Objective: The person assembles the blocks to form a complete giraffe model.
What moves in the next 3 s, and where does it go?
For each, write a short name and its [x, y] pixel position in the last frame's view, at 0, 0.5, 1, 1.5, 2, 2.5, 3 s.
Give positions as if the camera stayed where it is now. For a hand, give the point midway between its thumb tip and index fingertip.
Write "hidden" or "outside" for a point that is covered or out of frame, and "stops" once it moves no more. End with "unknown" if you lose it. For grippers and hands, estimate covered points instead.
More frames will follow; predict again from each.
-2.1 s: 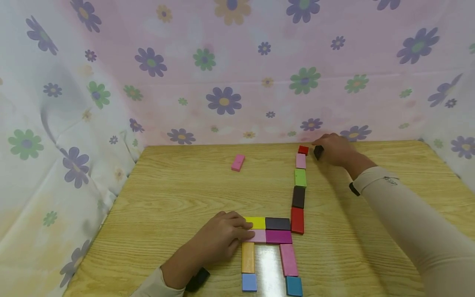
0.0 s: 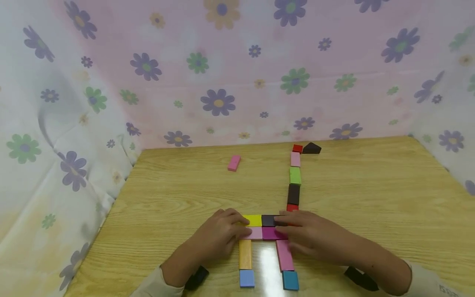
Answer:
pink rectangular block: [235, 163] [235, 163] [235, 163] [239, 161] [237, 162] [231, 172] [224, 199]
left hand: [252, 235] [242, 195] [241, 167] [245, 159] [242, 163] [236, 168] [230, 197]

